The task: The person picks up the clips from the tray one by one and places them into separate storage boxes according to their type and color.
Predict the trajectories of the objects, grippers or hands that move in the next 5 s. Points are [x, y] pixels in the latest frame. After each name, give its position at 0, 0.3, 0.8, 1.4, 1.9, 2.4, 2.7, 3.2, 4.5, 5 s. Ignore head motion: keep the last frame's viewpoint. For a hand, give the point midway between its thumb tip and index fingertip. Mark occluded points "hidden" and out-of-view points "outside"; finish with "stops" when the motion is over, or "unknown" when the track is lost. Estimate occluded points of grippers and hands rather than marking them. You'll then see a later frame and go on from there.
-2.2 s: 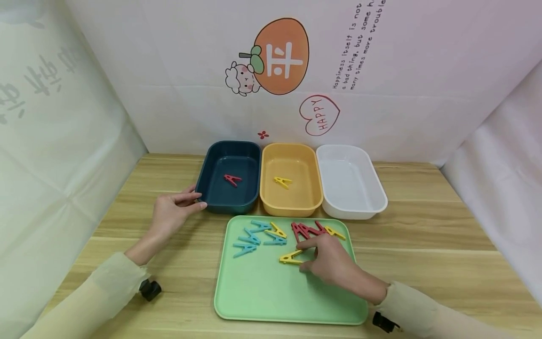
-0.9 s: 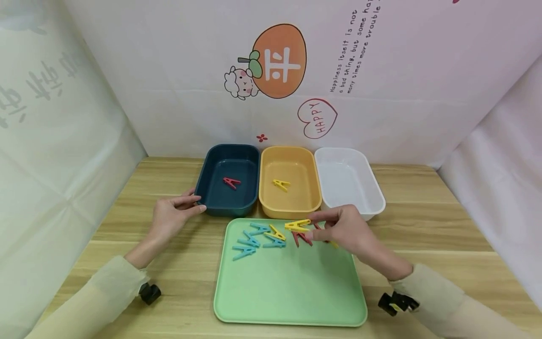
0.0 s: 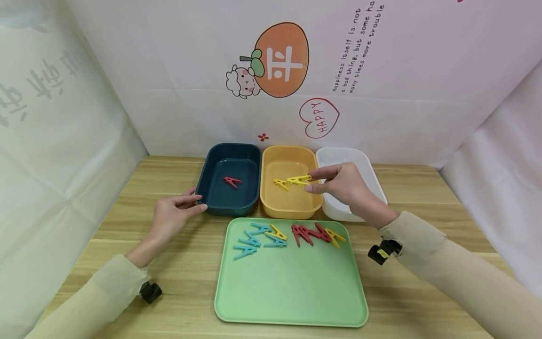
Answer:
yellow plastic clip: [300, 180] [297, 173] [293, 168] [289, 168] [287, 167] [286, 166] [285, 166] [287, 172] stops
right hand: [313, 182] [310, 175] [305, 169] [301, 168] [298, 167] [297, 166] [295, 167] [296, 167] [314, 210] [328, 223]

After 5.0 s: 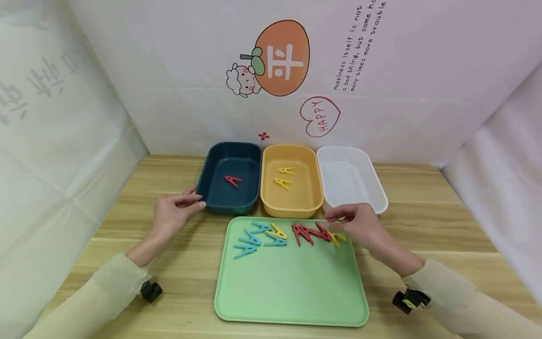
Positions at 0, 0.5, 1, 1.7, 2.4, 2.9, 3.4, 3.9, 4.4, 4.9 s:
right hand: [329, 223] [335, 234] [339, 237] [334, 240] [340, 244] [343, 245] [343, 242] [344, 244] [345, 244] [349, 239]

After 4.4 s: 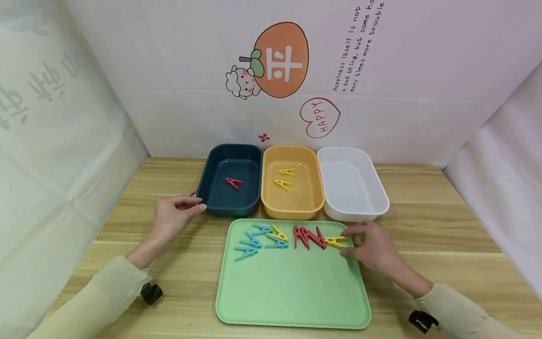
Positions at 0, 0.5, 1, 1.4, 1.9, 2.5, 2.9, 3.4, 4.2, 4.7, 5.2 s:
yellow plastic clip: [336, 242] [339, 240] [340, 240] [340, 236] [337, 227] [328, 209] [324, 194] [315, 179] [305, 167] [300, 164] [293, 165]
right hand: [346, 246] [350, 240] [351, 239] [350, 235] [348, 226] [342, 207] [337, 193] [327, 179] [317, 167] [311, 164] [303, 164]

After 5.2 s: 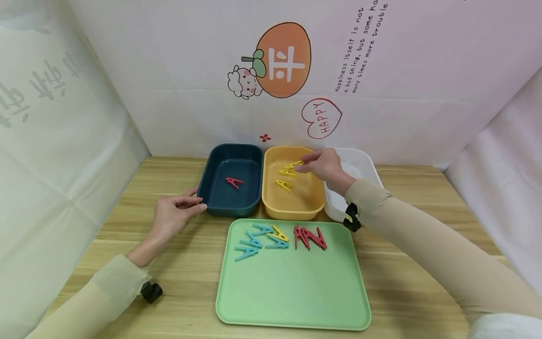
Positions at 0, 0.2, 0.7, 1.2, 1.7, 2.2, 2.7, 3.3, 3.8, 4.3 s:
yellow plastic clip: [295, 166] [292, 166] [289, 166] [290, 178] stops
right hand: [304, 164] [303, 165] [298, 164] [299, 165] [305, 176] [317, 191] [329, 216] [323, 241] [303, 248] [286, 249]

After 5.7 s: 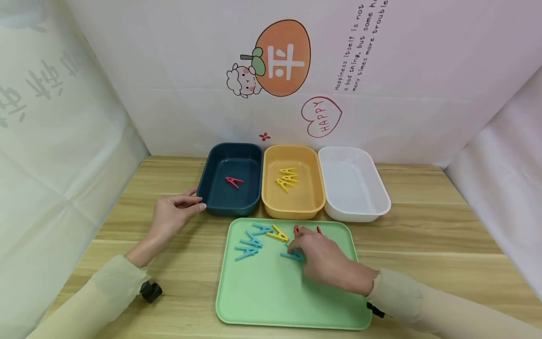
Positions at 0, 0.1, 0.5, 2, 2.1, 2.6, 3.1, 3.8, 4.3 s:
light blue plastic clip: [293, 256] [295, 256] [291, 260] [287, 263] [288, 262] [294, 262] [293, 261] [298, 259] [304, 244]
right hand: [306, 257] [307, 258] [296, 266] [298, 266] [300, 265] [306, 265] [306, 262] [310, 258] [316, 246]

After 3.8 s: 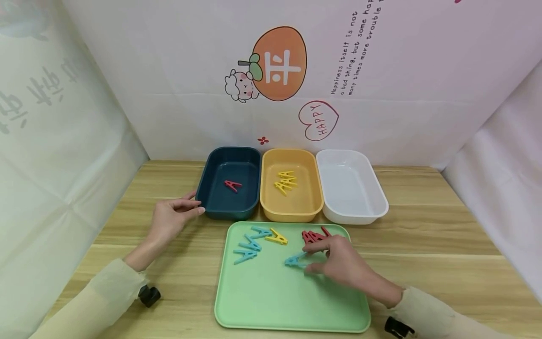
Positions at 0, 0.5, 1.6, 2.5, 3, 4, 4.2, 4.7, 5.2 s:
light blue plastic clip: [296, 261] [302, 247] [337, 197] [351, 177] [348, 173] [340, 170] [339, 172] [338, 187] [338, 187]
right hand: [308, 260] [314, 248] [351, 200] [363, 178] [359, 174] [351, 170] [350, 172] [352, 177] [354, 183]

